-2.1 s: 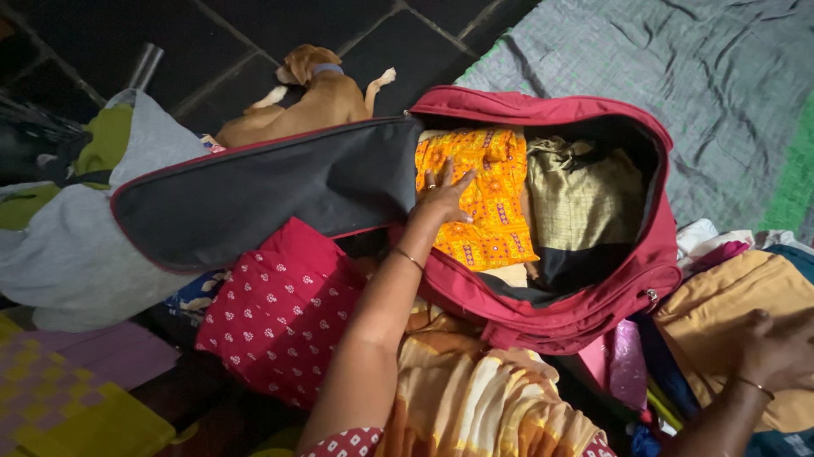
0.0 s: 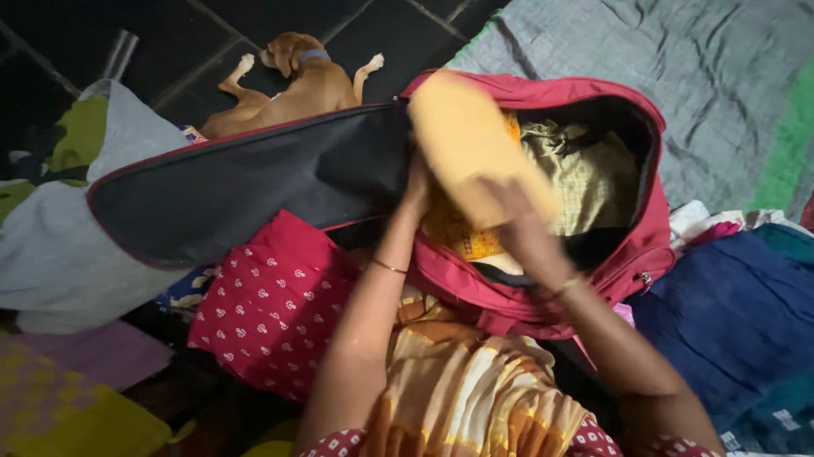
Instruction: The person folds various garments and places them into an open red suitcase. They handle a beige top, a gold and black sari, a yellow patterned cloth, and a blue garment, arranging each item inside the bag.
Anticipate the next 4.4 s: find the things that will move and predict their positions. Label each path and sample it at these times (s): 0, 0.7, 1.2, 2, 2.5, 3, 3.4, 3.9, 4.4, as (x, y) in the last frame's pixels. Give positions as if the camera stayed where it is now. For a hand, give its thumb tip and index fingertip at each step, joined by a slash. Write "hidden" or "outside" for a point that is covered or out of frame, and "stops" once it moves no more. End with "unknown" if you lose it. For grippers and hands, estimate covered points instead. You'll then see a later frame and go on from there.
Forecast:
beige top: (481, 150) (462, 180) (466, 180) (414, 171) (374, 183) (374, 184) (386, 182) (439, 163) (426, 167)
left hand: (439, 143)/(442, 129) (395, 135)/(421, 121) (442, 146)/(414, 118) (373, 143)/(379, 132) (275, 151)/(282, 140) (274, 154)/(281, 142) (286, 150)/(291, 135) (308, 139)/(276, 111) (522, 193)/(471, 139)
right hand: (515, 229)/(511, 196) (491, 177)/(504, 159) (499, 176)/(510, 177) (475, 170)/(465, 168) (479, 183)/(489, 165) (470, 191)/(502, 168) (480, 183)/(483, 167) (551, 157)/(545, 142) (508, 163)/(498, 158)

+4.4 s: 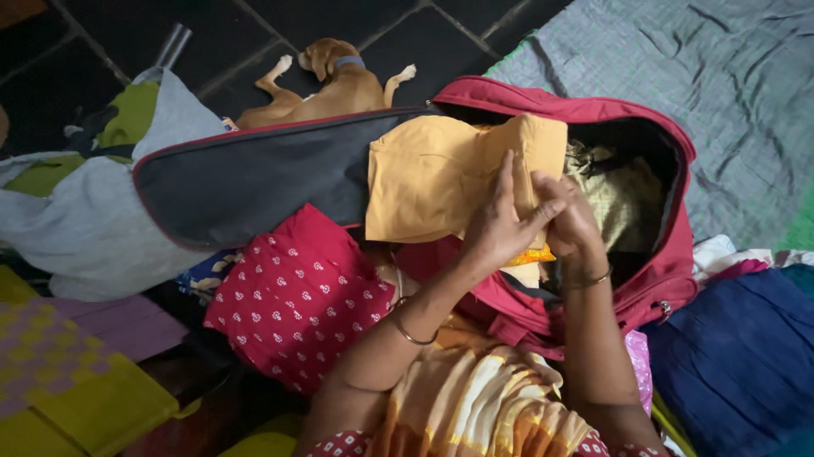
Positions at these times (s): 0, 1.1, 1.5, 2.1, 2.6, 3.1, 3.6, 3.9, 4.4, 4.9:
beige top: (460, 175) (471, 187) (466, 192) (455, 184) (446, 186) (446, 185) (449, 184) (481, 180) (598, 152) (552, 152)
left hand: (555, 208)/(508, 152) (452, 165)/(441, 149) (451, 164)/(447, 160) (475, 186)/(479, 187) (491, 175)/(491, 177) (499, 181)/(504, 180) (528, 208)/(525, 181) (553, 244)/(519, 161) (522, 227)/(526, 188) (563, 263)/(539, 204)
right hand: (541, 179)/(531, 173) (531, 194)/(536, 165) (529, 187)/(543, 163) (518, 190)/(520, 183) (505, 187)/(505, 180) (518, 190)/(517, 188) (532, 187)/(525, 177) (591, 159)/(582, 145) (724, 153)/(744, 56) (719, 38)/(678, 12)

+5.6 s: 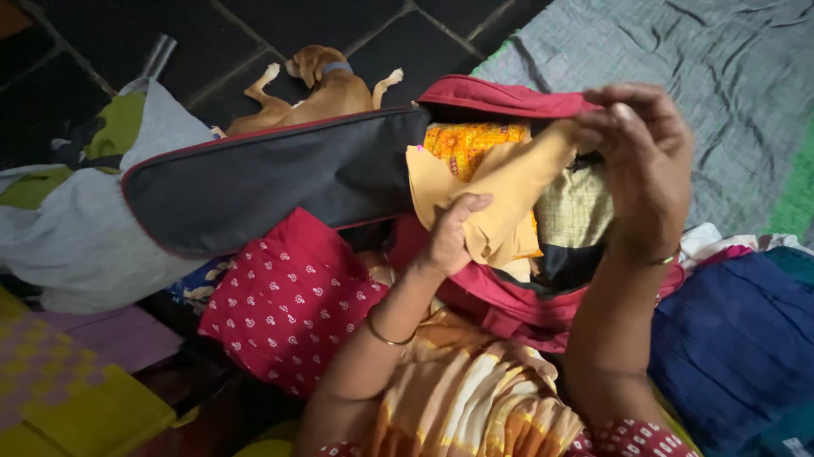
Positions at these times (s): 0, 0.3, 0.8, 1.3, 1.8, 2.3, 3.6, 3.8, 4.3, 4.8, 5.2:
beige top: (499, 193) (511, 194) (535, 204) (554, 191) (560, 182) (563, 185) (666, 174) (567, 161) (440, 242) (406, 271) (400, 281)
left hand: (476, 202)/(492, 197) (472, 198)/(492, 192) (498, 218)/(520, 205) (513, 208)/(518, 190) (499, 195)/(500, 182) (512, 191)/(499, 188) (629, 200)/(654, 153) (549, 118)/(592, 70) (338, 241)/(376, 231) (316, 354)/(352, 332) (328, 390)/(358, 361)
right hand: (615, 109)/(607, 93) (589, 156)/(581, 128) (600, 202)/(593, 162) (607, 176)/(598, 175) (622, 157)/(616, 164) (628, 161)/(626, 158) (569, 194)/(570, 161) (593, 144)/(592, 124) (520, 285)/(498, 242) (445, 273)/(425, 234) (428, 281)/(403, 242)

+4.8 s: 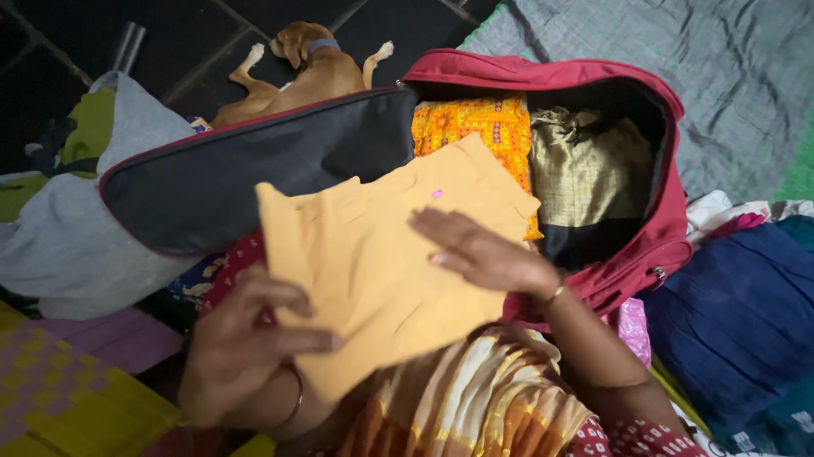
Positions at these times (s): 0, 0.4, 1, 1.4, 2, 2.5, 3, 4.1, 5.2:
beige top: (388, 260) (382, 272) (405, 273) (426, 257) (409, 265) (401, 276) (449, 210) (459, 218) (502, 192)
left hand: (295, 354)/(329, 330) (308, 391)/(336, 360) (282, 321)/(270, 304) (335, 298)/(317, 276) (281, 306)/(296, 296) (272, 343)/(287, 330) (420, 177)/(428, 156) (475, 218)/(468, 182) (455, 148)/(437, 119)
right hand: (432, 259)/(410, 219) (413, 268)/(386, 230) (377, 291)/(362, 255) (384, 294)/(367, 260) (382, 294)/(369, 266) (399, 282)/(385, 253) (433, 278)/(418, 246) (460, 295)/(462, 249) (507, 198)/(504, 182)

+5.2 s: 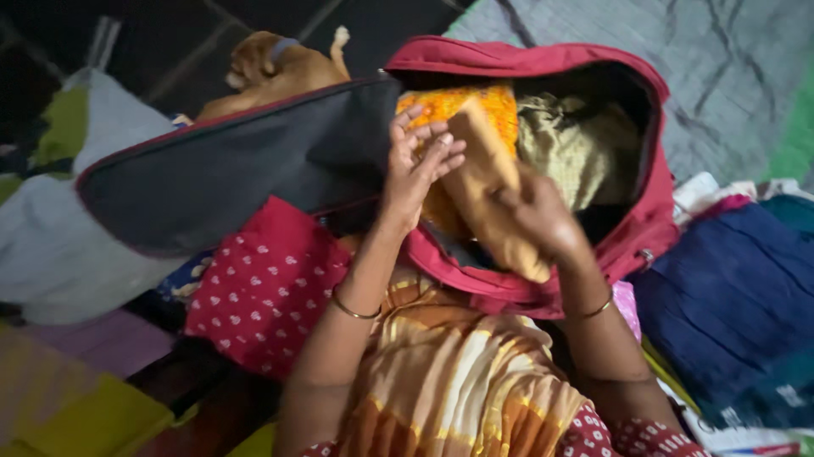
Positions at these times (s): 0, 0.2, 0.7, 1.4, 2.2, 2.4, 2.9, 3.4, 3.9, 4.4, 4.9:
beige top: (493, 188) (562, 162) (644, 130) (610, 115) (594, 164) (579, 171) (579, 173) (589, 179) (591, 175) stops
left hand: (445, 145)/(426, 115) (484, 158)/(486, 144) (486, 211)/(484, 200) (484, 216)/(486, 205) (486, 215)/(491, 203) (485, 215)/(490, 203) (488, 224)/(490, 201) (489, 229)/(492, 202) (488, 240)/(491, 203) (488, 237)/(493, 205) (490, 207)/(486, 182)
right hand: (498, 193)/(496, 177) (590, 164)/(586, 152) (672, 115)/(668, 91) (623, 145)/(621, 142) (618, 183)/(595, 159) (589, 208)/(568, 179) (590, 216)/(576, 176) (617, 231)/(613, 180) (546, 224)/(533, 173) (548, 219)/(551, 176) (551, 220)/(553, 177)

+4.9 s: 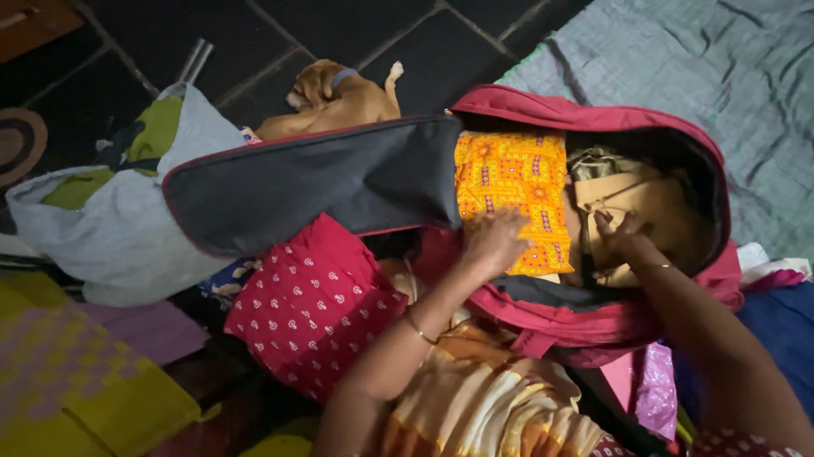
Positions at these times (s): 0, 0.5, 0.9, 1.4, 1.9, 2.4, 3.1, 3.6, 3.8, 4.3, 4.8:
blue embroidered garment: (773, 349) (773, 349) (773, 349) (773, 349) (773, 349) (773, 349) (773, 349) (773, 349) outside outside outside
red suitcase: (575, 228) (572, 229) (572, 230) (580, 229) (563, 231) (557, 221) (578, 215) stops
left hand: (529, 245)/(528, 220) (461, 226)/(434, 220) (465, 222)/(440, 225) (466, 220)/(465, 229) (425, 206)/(430, 212) (423, 201)/(426, 207) (553, 229)/(546, 221) (645, 295)/(639, 287) (655, 316)/(649, 309) (638, 336)/(637, 331) (587, 319)/(594, 262)
right hand: (587, 266)/(594, 222) (574, 259)/(577, 218) (531, 333)/(513, 277) (501, 321)/(511, 277) (440, 317)/(456, 269) (620, 278)/(653, 299) (785, 356)/outside outside outside outside (748, 351)/(812, 338)

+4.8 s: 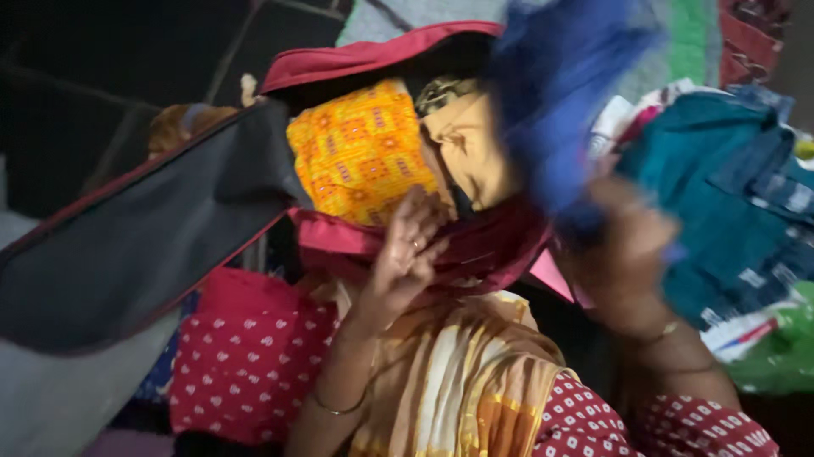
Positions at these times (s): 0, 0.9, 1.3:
blue embroidered garment: (572, 108) (370, 279) (350, 262)
left hand: (430, 264)/(420, 209) (350, 305)/(360, 275) (321, 297)/(336, 263)
right hand: (558, 225)/(580, 194) (385, 216)/(380, 210) (399, 209)/(384, 200)

